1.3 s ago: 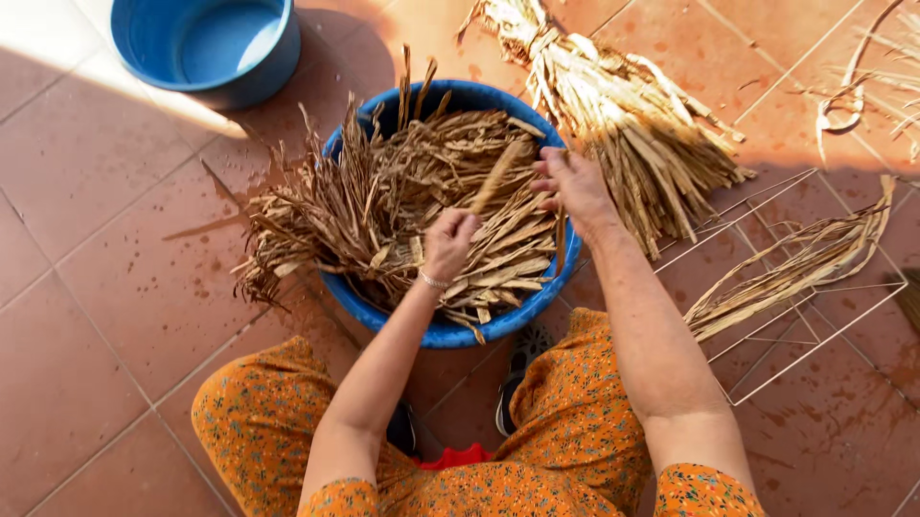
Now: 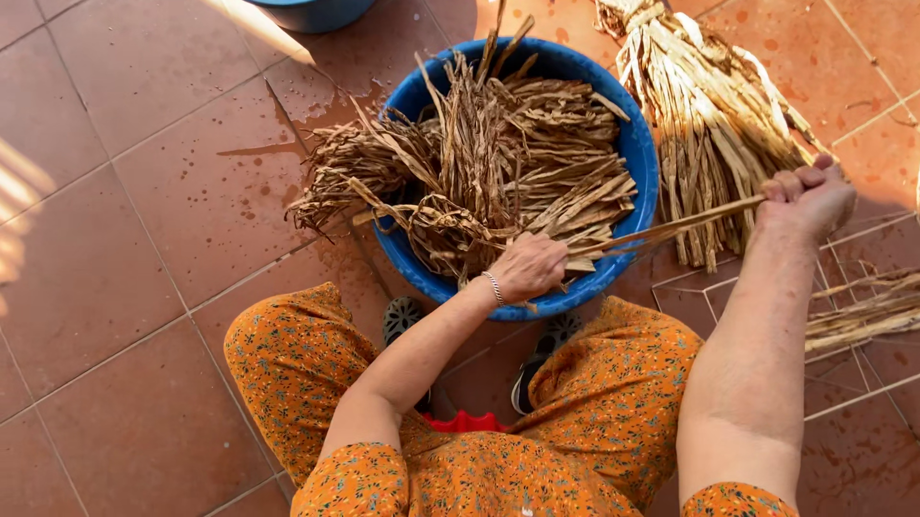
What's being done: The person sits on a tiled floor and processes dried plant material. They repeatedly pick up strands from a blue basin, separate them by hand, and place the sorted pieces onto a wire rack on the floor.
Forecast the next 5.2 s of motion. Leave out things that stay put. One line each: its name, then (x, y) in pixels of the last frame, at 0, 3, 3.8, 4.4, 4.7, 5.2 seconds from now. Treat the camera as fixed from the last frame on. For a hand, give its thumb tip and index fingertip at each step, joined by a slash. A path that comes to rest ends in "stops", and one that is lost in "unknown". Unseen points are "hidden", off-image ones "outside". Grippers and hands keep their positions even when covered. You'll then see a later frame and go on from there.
bunch of dried plant strands: (654, 233) hidden (675, 232) (624, 215) (602, 220) (650, 218)
left hand: (558, 256)/(548, 264) (471, 206)/(475, 208) (543, 193)/(538, 192) (598, 164)/(604, 159) (623, 140)/(612, 157) (622, 235)/(608, 247)

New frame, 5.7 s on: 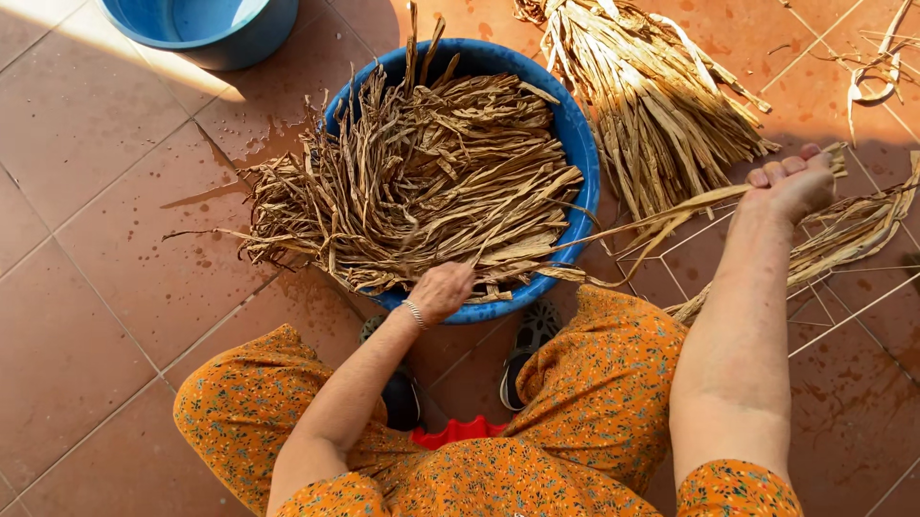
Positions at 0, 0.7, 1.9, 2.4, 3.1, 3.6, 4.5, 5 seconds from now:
bunch of dried plant strands: (661, 220) (635, 192) (543, 219) (547, 226) (546, 216) (568, 195) (672, 209) (673, 202)
left hand: (472, 277)/(465, 281) (466, 209)/(471, 203) (462, 213)/(464, 211) (462, 215)/(464, 214) (513, 141)/(518, 146) (564, 176)/(560, 186) (477, 279)/(470, 280) (451, 281)/(442, 276)
right hand: (822, 154)/(809, 154) (719, 84)/(717, 102) (541, 116)/(537, 121) (522, 136)/(519, 155) (514, 120)/(501, 129) (624, 79)/(604, 92) (859, 155)/(844, 155) (886, 127)/(850, 144)

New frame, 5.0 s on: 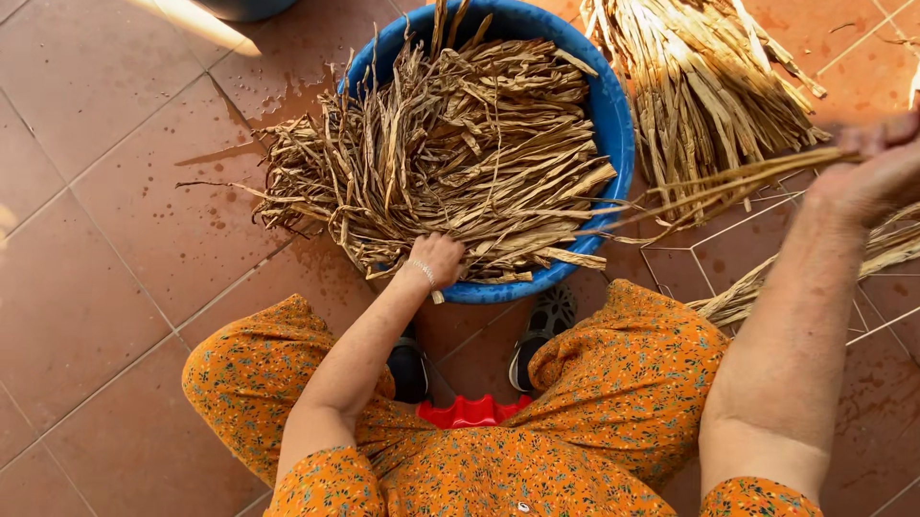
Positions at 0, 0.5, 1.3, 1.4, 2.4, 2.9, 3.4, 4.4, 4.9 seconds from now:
bunch of dried plant strands: (704, 191) (652, 191) (616, 182) (615, 184) (598, 172) (694, 196) (648, 178) (575, 188) (543, 196)
left hand: (465, 261)/(456, 255) (509, 183)/(509, 179) (522, 217)/(528, 204) (526, 216)/(528, 190) (558, 226)/(553, 238) (471, 253)/(471, 250) (512, 192)/(520, 180) (509, 188)/(518, 176) (535, 121)/(540, 129)
right hand: outside/(910, 139) (684, 76)/(686, 83) (639, 72)/(627, 75) (624, 79)/(618, 81) (766, 62)/(739, 70) outside/(881, 116) (721, 74)/(698, 88) (554, 98)/(548, 104) (543, 84)/(523, 97)

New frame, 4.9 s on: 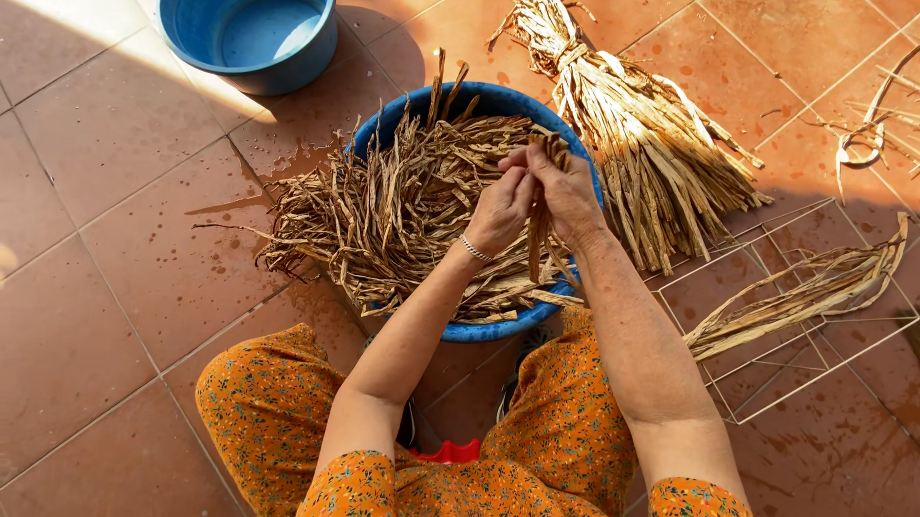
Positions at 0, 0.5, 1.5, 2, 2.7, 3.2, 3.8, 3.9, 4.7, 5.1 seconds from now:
bunch of dried plant strands: (539, 237) (578, 214) (651, 234) (668, 222) (601, 215) (555, 224) (536, 229) (543, 209) (588, 210) (623, 205)
left hand: (531, 175)/(534, 182) (582, 205)/(572, 213) (463, 280)/(459, 283) (430, 292)/(433, 279) (481, 248)/(480, 233) (492, 230)/(500, 229) (530, 178)/(532, 191) (535, 190)/(533, 204) (490, 276)/(482, 286) (442, 275)/(437, 279)
right hand: (537, 144)/(521, 154) (648, 122)/(629, 136) (853, 166)/(822, 172) (917, 181)/(881, 184) (683, 126)/(671, 141) (553, 146)/(545, 145) (541, 137)/(527, 146) (567, 126)/(553, 134) (759, 143)/(739, 141) (837, 149)/(809, 144)

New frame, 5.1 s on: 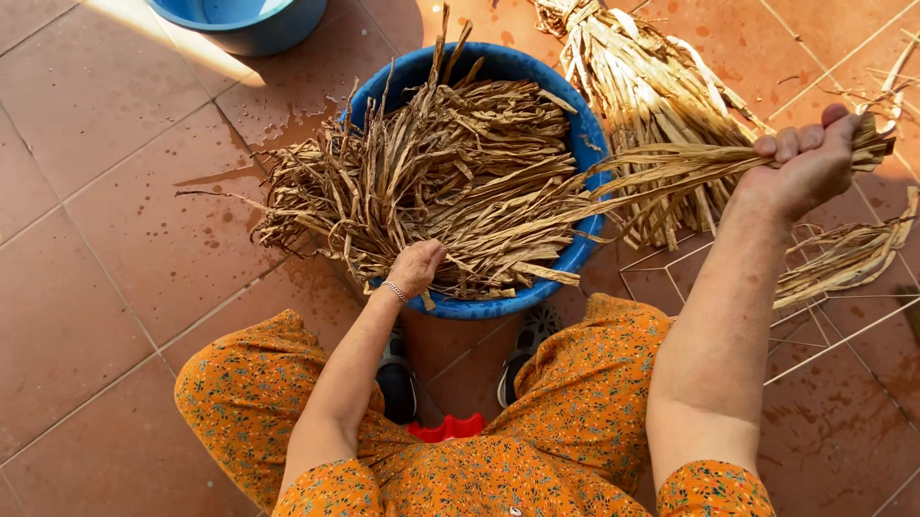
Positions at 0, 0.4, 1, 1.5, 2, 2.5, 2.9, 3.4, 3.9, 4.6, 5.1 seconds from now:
bunch of dried plant strands: (632, 180) (625, 149) (587, 130) (479, 253) (463, 257) (484, 211) (468, 268) (500, 217) (574, 170) (646, 156) (641, 174)
left hand: (442, 251)/(437, 255) (513, 257)/(489, 165) (472, 174)/(471, 175) (424, 265)/(453, 241) (437, 256)/(451, 242) (435, 226)/(437, 194) (444, 282)/(461, 249) (462, 256)/(460, 215) (531, 203)/(520, 200) (477, 117)/(471, 95) (455, 147)/(448, 135)
right hand: (867, 121)/(837, 115) (910, 69)/(848, 69) (883, 27)/(839, 43) (529, 247)/(513, 245) (503, 261)/(498, 255) (558, 178)/(554, 176) (508, 277)/(494, 262) (551, 171)/(540, 179) (739, 64)/(693, 109) (855, 156)/(805, 168) (848, 196)/(805, 205)

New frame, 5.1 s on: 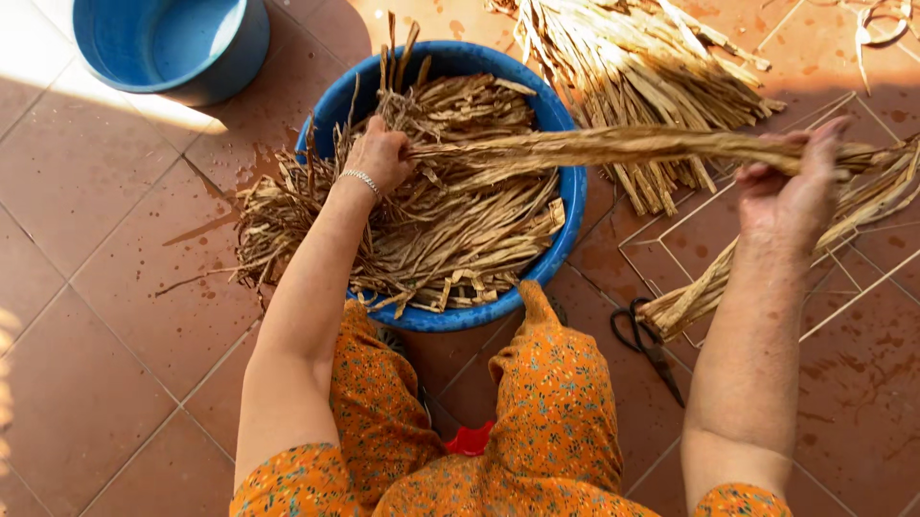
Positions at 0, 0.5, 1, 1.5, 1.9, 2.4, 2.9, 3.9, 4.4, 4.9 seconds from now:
bunch of dried plant strands: (611, 146) (644, 120) (541, 238) (849, 245) (772, 227) (797, 216) stops
single dried plant strand: hidden hidden hidden hidden hidden hidden hidden (486, 195) (507, 175) (559, 191)
left hand: (412, 159)/(403, 148) (422, 70)/(419, 56) (381, 168)/(387, 156) (724, 132)/(797, 103) (510, 213)/(520, 200) (450, 223)/(454, 216) (496, 228)/(493, 221) (477, 159)/(494, 162) (496, 175)/(508, 188) (526, 235)/(524, 243)
right hand: (854, 126)/(806, 144) (900, 170)/(873, 176) (685, 275)/(680, 271) (756, 329)/(773, 331) (648, 291)/(659, 279) (626, 318)/(649, 271) (580, 246)/(584, 234) (464, 129)/(455, 151) (506, 107)/(493, 133) (645, 50)/(625, 70)

